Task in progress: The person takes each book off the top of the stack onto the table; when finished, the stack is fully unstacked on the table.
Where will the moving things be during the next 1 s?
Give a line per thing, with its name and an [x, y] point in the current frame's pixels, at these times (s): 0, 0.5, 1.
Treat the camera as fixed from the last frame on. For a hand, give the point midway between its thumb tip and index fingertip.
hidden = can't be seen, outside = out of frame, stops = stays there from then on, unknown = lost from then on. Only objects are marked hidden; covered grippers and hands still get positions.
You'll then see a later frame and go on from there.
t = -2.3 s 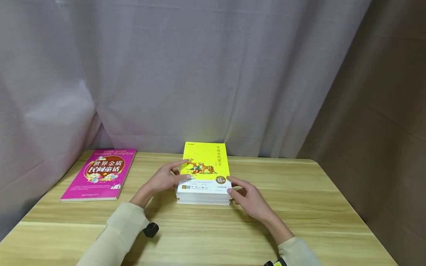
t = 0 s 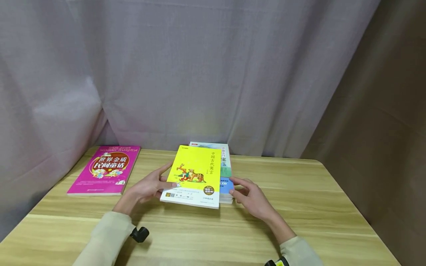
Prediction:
yellow book with tiger: [194, 174] [194, 173] [190, 167]
left hand: [183, 171] [181, 170] [176, 164]

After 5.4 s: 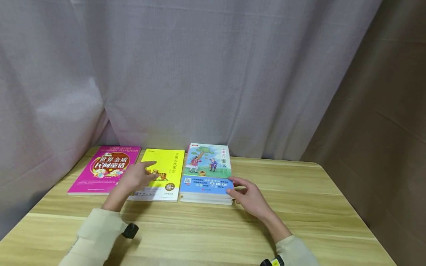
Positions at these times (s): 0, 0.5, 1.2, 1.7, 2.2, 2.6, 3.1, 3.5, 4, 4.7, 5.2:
blue and green illustrated book: [208, 168] [209, 169] [213, 171] [215, 174] [216, 175] [218, 178] [224, 179] [231, 174] [246, 165] [264, 166] [258, 175]
left hand: [165, 168] [183, 174] [195, 179] stops
right hand: [235, 183] [236, 182] [241, 185] [243, 187] [241, 184] [241, 183] [248, 182] [255, 176] [271, 169] [286, 169] [280, 176]

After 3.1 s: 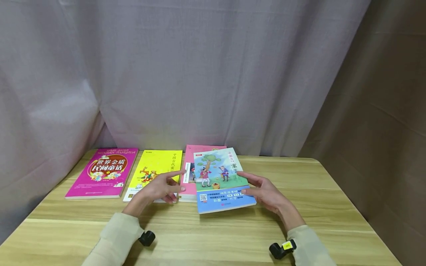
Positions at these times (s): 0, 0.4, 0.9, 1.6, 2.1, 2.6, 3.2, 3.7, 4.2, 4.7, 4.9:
blue and green illustrated book: [222, 178] [230, 173] [244, 163] [261, 164] [255, 173] [253, 178] [254, 178] [253, 179] [249, 175] stops
right hand: [246, 181] [254, 174] [269, 167] [284, 166] [278, 173] [276, 178] [276, 180] [277, 181] [268, 171] [248, 175] [245, 177]

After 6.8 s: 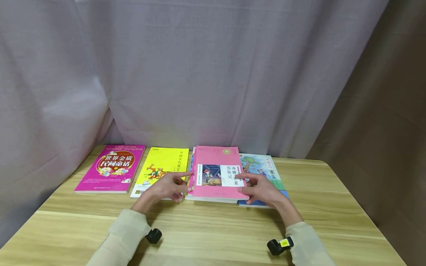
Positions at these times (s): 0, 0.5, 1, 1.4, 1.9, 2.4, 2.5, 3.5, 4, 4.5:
light pink Tom Sawyer book: [219, 172] [222, 174] [226, 175] [232, 176] [249, 178] [275, 177] [280, 177] [315, 176] [316, 185] [313, 186]
right hand: [243, 183] [246, 182] [253, 180] [259, 180] [277, 180] [302, 178] [307, 178] [345, 177] [344, 188] [338, 188]

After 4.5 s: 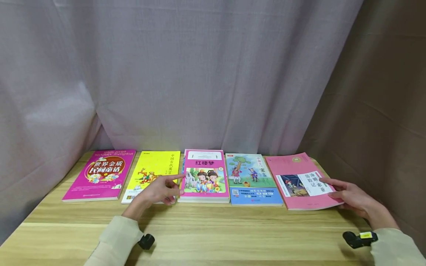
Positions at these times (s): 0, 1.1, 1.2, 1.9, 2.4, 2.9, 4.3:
pink book with cartoon children: [204, 174] [204, 174] [204, 174] [204, 174] [203, 174] [200, 175] [195, 184]
right hand: [326, 183] [328, 183] [329, 184] [328, 186] [316, 166] [272, 166] [230, 185]

